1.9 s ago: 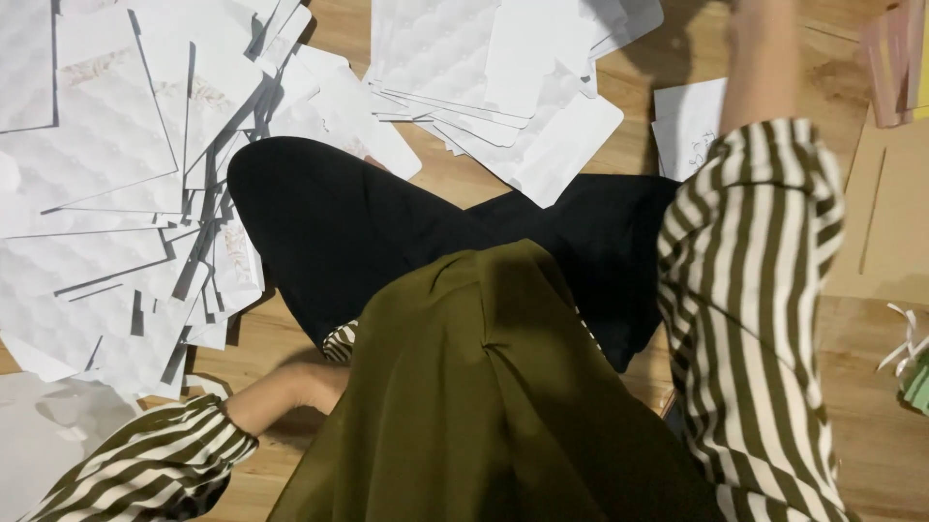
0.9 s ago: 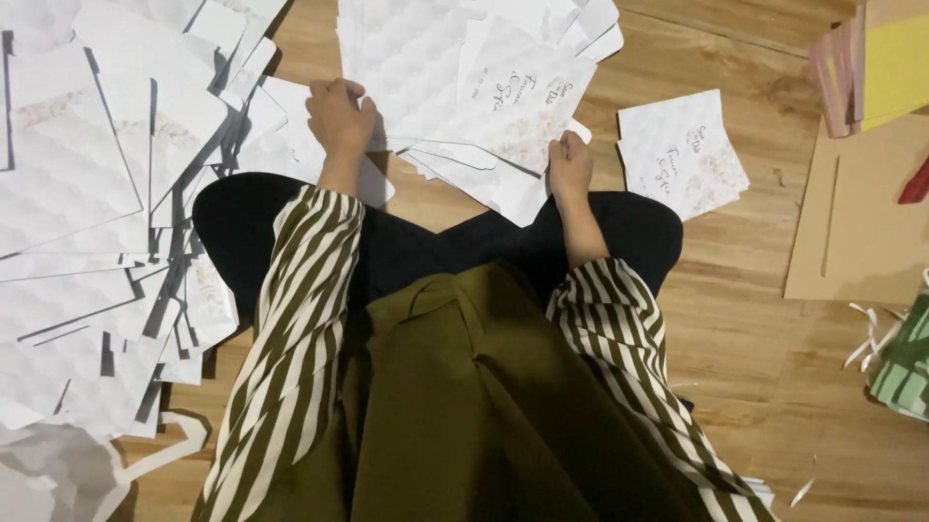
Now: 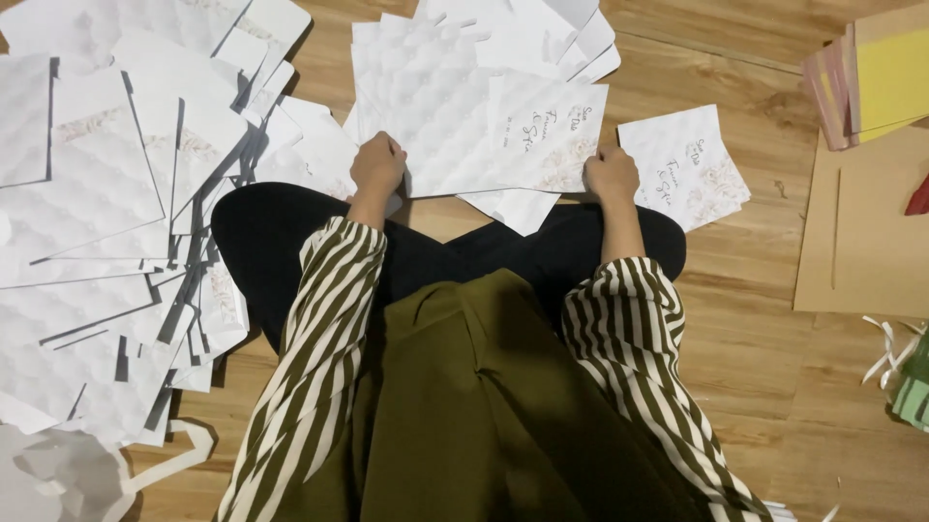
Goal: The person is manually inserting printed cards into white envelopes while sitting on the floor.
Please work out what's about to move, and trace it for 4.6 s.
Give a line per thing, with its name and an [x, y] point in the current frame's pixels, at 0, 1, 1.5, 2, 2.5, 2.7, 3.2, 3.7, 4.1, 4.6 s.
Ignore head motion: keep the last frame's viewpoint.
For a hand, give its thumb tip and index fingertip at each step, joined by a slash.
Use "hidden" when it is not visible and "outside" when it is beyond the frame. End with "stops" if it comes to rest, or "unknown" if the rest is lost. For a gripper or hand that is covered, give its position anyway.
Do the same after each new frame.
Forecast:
printed floral save-the-date card: [544, 133] [544, 123] [540, 126] [544, 120] [548, 118] [545, 121] [525, 134] [521, 139] [527, 140] [529, 151]
white quilt-patterned envelope: [467, 130] [452, 112] [451, 113] [448, 113] [448, 114] [448, 115] [453, 126] [456, 127] [461, 135] [471, 145]
left hand: [398, 153]/[394, 156] [386, 135]/[387, 115] [390, 137]/[390, 115] [387, 136]/[387, 115] [386, 138]/[388, 116] [387, 137]/[389, 117] [393, 141]/[396, 119] [399, 141]/[400, 124] [405, 149]/[408, 144] [411, 159]/[412, 155]
right hand: [597, 159]/[596, 167] [590, 157]/[596, 137] [586, 155]/[592, 136] [593, 149]/[595, 142] [599, 145]/[600, 142] [593, 150]/[595, 144] [569, 161]/[571, 148] [554, 166]/[560, 162] [567, 159]/[567, 159] [551, 173]/[554, 171]

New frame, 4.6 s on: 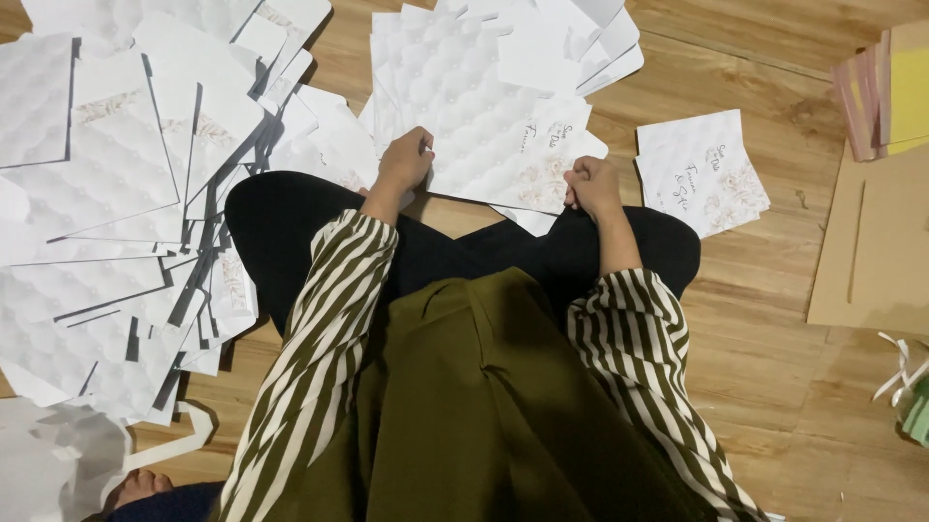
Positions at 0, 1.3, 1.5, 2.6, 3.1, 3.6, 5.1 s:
white quilt-patterned envelope: [491, 142] [493, 155] [495, 156] [342, 68] [340, 64] [343, 62] [348, 51]
left hand: [428, 154]/[430, 150] [437, 166]/[444, 167] [438, 165]/[444, 169] [364, 120]/[351, 118] [365, 118]/[356, 114] [367, 118]/[359, 113] [374, 115]/[357, 103]
right hand: [569, 174]/[572, 172] [541, 177]/[545, 177] [539, 176]/[544, 178] [517, 194]/[514, 154] [516, 191]/[514, 154] [516, 192]/[514, 155] [503, 191]/[500, 156]

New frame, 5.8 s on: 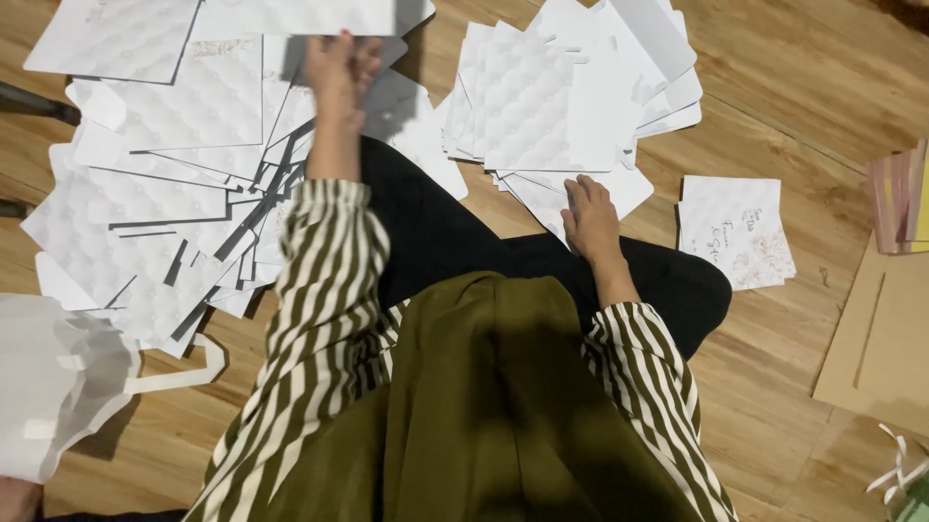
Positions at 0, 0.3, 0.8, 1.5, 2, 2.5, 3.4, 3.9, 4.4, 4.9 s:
white quilt-patterned envelope: [331, 13] [237, 79] [237, 79] hidden hidden hidden hidden hidden hidden hidden
printed floral save-the-date card: [734, 229] [734, 229] [734, 229] [734, 229] [732, 227] [754, 129] [608, 135] [607, 162] [615, 177] [613, 189]
white quilt-patterned envelope: [546, 106] [546, 106] [546, 106] [546, 106] [546, 106] [552, 103] [530, 110] [528, 140] [545, 149] [552, 160]
left hand: [346, 34]/[339, 21] [178, 176]/[85, 177] [466, 99]/[455, 45] [511, 178]/[517, 148] [504, 177]/[510, 150] [516, 164]/[529, 149] [531, 131]/[543, 139] [556, 166]/[559, 175] [569, 187]/[568, 194] [574, 196]/[575, 204]
right hand: [566, 212]/[569, 182] [560, 216]/[562, 186] [685, 209]/[709, 193] [727, 270]/[807, 255] [741, 275]/[784, 268] [785, 172]/[792, 162] [660, 171]/[653, 177] [649, 196]/[647, 198] [663, 204]/[669, 227] [650, 208]/[655, 206]

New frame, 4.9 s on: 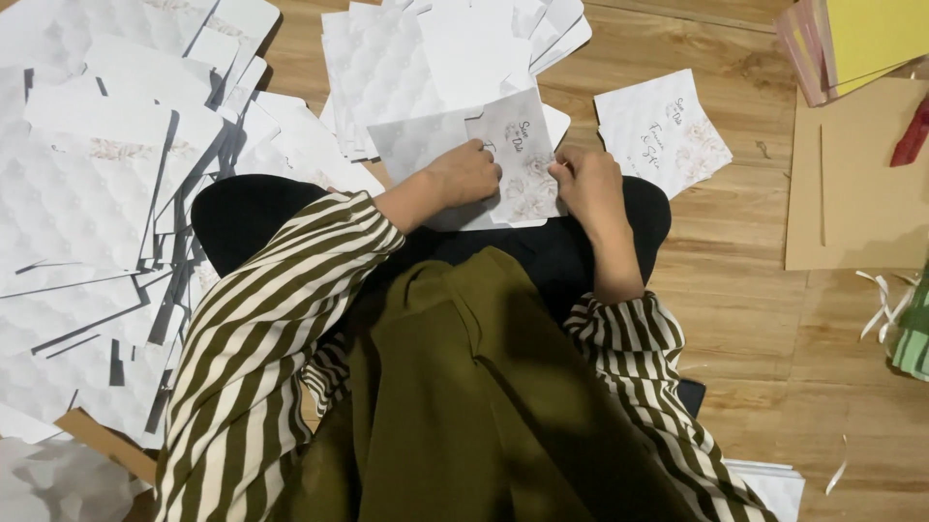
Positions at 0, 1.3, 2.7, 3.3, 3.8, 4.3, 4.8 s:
white quilt-patterned envelope: [436, 152] [459, 161] [145, 142] [141, 152] stops
left hand: [475, 179]/[479, 187] [503, 179]/[499, 187] [120, 107]/[55, 96] [400, 147]/[428, 105] [479, 179]/[472, 143] [597, 280]/[604, 195] [592, 267]/[599, 180]
right hand: [551, 167]/[557, 163] [529, 187]/[525, 182] [640, 182]/[704, 135] [654, 193]/[719, 145] [638, 151]/[710, 112] [725, 246]/[635, 115] [746, 258]/[670, 114]

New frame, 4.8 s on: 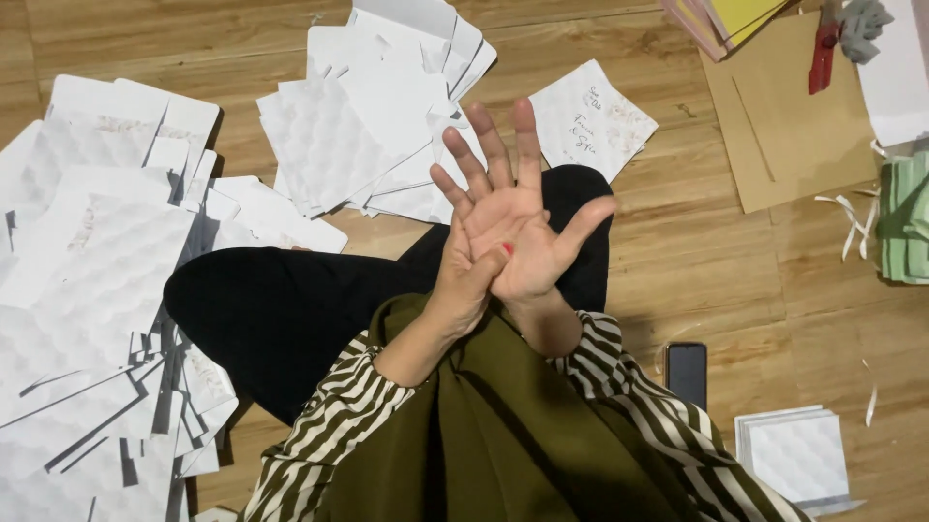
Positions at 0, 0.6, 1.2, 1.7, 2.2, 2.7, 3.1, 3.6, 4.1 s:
white quilt-patterned envelope: [356, 130] [356, 130] [356, 130] [356, 130] [356, 130] [356, 130] [356, 130] [356, 130] [346, 166]
left hand: [504, 256]/[488, 181] [499, 234]/[482, 192] [517, 246]/[510, 197] [407, 242]/[419, 245] [429, 268]/[423, 252] [404, 252]/[417, 234] [406, 268]/[417, 246] [349, 230]/[367, 184] [315, 200]/[353, 157]
right hand: [613, 208]/[515, 110] [576, 208]/[497, 118] outside [423, 211]/[376, 212] [430, 207]/[386, 219] outside [393, 224]/[353, 236] [532, 150]/[552, 108] [586, 176]/[628, 130]

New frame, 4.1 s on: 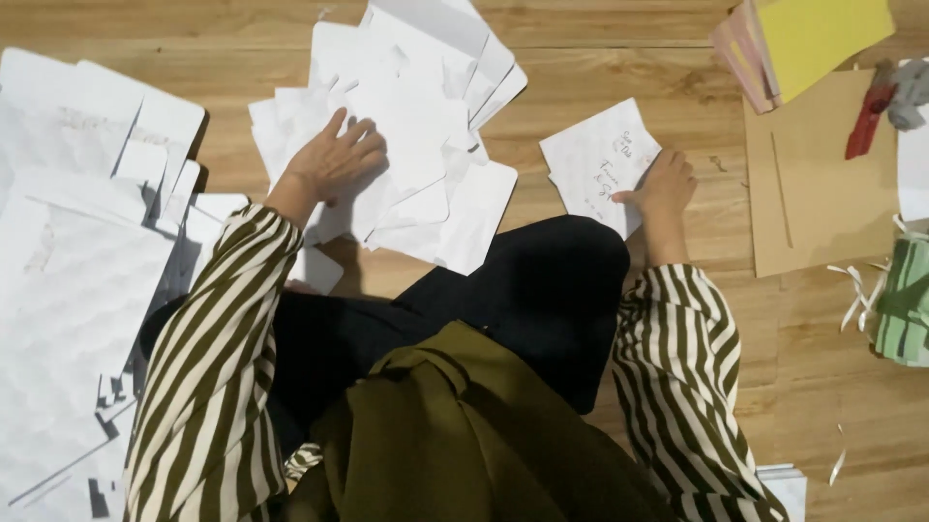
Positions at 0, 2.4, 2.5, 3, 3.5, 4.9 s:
white quilt-patterned envelope: [363, 160] [382, 187] [381, 184] [383, 193] [387, 193] [398, 196]
left hand: [324, 191]/[371, 150] [385, 202]/[389, 195] [386, 204]/[388, 195] [394, 212]/[390, 197] [399, 197]/[402, 189] [412, 221]/[419, 199]
right hand: [613, 197]/[665, 155] outside outside outside [924, 77]/[863, 64] [616, 179]/[662, 124]

